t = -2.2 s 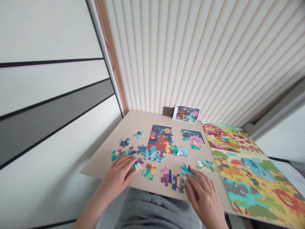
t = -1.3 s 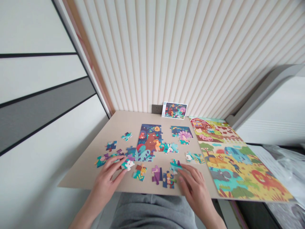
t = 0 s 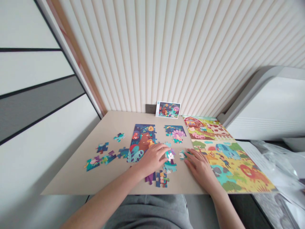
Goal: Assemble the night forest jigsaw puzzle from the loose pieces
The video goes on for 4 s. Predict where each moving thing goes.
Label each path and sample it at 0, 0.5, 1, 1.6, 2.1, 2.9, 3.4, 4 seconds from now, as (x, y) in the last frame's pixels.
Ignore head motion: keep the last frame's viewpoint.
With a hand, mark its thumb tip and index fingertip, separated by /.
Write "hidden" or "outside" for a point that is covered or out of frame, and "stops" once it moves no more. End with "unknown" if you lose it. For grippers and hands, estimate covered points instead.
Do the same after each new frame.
white rabbit-body puzzle piece with purple corner: (170, 155) (178, 153) (177, 147) (178, 152) (178, 153) stops
left hand: (168, 159)/(172, 151) (175, 156)/(180, 150) (179, 155)/(180, 143) (176, 161)/(175, 149) (176, 162)/(174, 151) stops
right hand: (187, 161)/(183, 154) (185, 160)/(183, 151) (181, 151)/(178, 145) (184, 153)/(182, 147) (187, 158)/(183, 151) (188, 159)/(182, 155) stops

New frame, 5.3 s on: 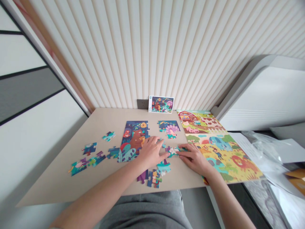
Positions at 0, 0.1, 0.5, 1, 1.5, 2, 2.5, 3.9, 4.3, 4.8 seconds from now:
left hand: (169, 154)/(166, 142) (169, 155)/(165, 142) (169, 155)/(165, 142) (169, 155)/(165, 142) (140, 144)/(144, 137) (99, 161)/(103, 153) (100, 161)/(95, 153) (93, 157)/(92, 151) (105, 140)/(105, 134) (112, 139)/(109, 136)
right hand: (182, 156)/(175, 152) (182, 156)/(175, 151) (182, 156)/(175, 154) (180, 156)/(176, 155) (179, 156)/(175, 150) (179, 156)/(175, 150) (189, 151)/(185, 147) stops

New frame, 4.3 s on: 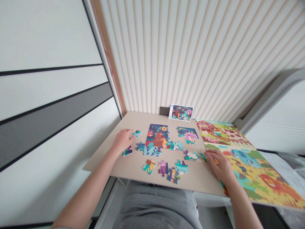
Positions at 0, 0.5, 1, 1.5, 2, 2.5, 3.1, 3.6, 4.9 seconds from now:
small teal puzzle piece with white marks: (136, 134) (137, 135) (137, 133) (143, 136) (164, 147) (169, 154) (182, 137) (181, 141) (179, 145)
left hand: (134, 136)/(134, 132) (138, 137)/(136, 135) (138, 135)/(138, 130) (141, 134)/(141, 134) (163, 149)/(163, 149) (168, 157)/(167, 159) (171, 139)/(173, 138) (175, 146)/(178, 145) (160, 134)/(164, 133)
right hand: (208, 157)/(204, 155) (207, 156)/(203, 155) (207, 157)/(203, 155) (207, 157)/(204, 155) (189, 160)/(185, 152) (173, 164)/(171, 148) (185, 141)/(184, 135) (183, 143)/(182, 137) (185, 143)/(181, 140)

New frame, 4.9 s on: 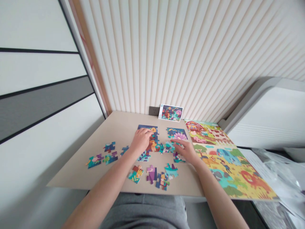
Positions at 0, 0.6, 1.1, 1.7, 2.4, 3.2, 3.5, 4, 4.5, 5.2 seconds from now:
small teal puzzle piece with white marks: (169, 147) (163, 152) (163, 150) (171, 143) (168, 140) (167, 141) stops
left hand: (149, 136)/(154, 134) (151, 139)/(152, 138) (151, 140)/(152, 138) (151, 140)/(152, 138) (151, 140)/(152, 137) (151, 140)/(152, 137) (152, 140)/(154, 139) (165, 151)/(167, 147) stops
right hand: (175, 145)/(171, 141) (167, 161)/(163, 152) (167, 158)/(164, 153) (173, 147)/(171, 142) (171, 143)/(169, 139) (172, 144)/(168, 142) stops

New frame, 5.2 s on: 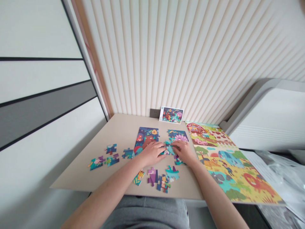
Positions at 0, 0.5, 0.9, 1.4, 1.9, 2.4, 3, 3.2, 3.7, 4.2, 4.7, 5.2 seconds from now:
small teal puzzle piece with white marks: (168, 145) (169, 146) (165, 147) (162, 146) (116, 133) (119, 134) stops
turquoise puzzle piece with dark streak: (172, 173) (172, 173) (172, 173) (172, 173) (172, 173) (172, 173) (172, 173) (172, 173) (172, 173) (166, 166) (159, 166) (159, 166)
left hand: (166, 155)/(168, 150) (167, 154)/(169, 144) (166, 151)/(166, 143) (164, 150)/(161, 143) (118, 136)/(116, 131) (117, 139)/(116, 132) (117, 139)/(117, 132) (118, 139)/(117, 133) (124, 138)/(125, 136) (145, 174)/(150, 165) (146, 173)/(150, 166) (144, 173)/(148, 168)
right hand: (173, 147)/(170, 145) (173, 146)/(171, 144) (171, 150)/(168, 150) (172, 150)/(167, 148) (176, 148)/(170, 146) (177, 148)/(171, 147) (177, 149)/(172, 149) (174, 156)/(169, 155) (174, 178)/(167, 168) (170, 171)/(165, 160) (168, 168)/(162, 162) (164, 172)/(160, 162)

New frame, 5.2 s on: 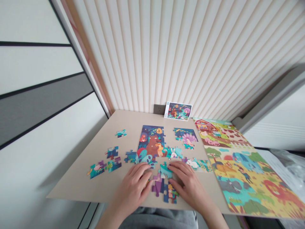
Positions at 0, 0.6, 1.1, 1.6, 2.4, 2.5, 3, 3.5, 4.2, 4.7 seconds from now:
left hand: (149, 181)/(154, 176) (153, 190)/(159, 186) (153, 189)/(159, 186) (152, 189)/(160, 185) (151, 196)/(161, 187) (151, 196)/(161, 186) (153, 196)/(162, 186) (155, 194)/(160, 182) (156, 193)/(157, 189) (104, 173)/(103, 162)
right hand: (172, 180)/(167, 168) (173, 179)/(168, 168) (173, 178)/(169, 168) (173, 177)/(169, 170) (175, 177)/(170, 171) (178, 173)/(173, 170) (173, 179)/(167, 173) (174, 178)/(169, 173) (171, 188)/(166, 180) (170, 188)/(166, 179)

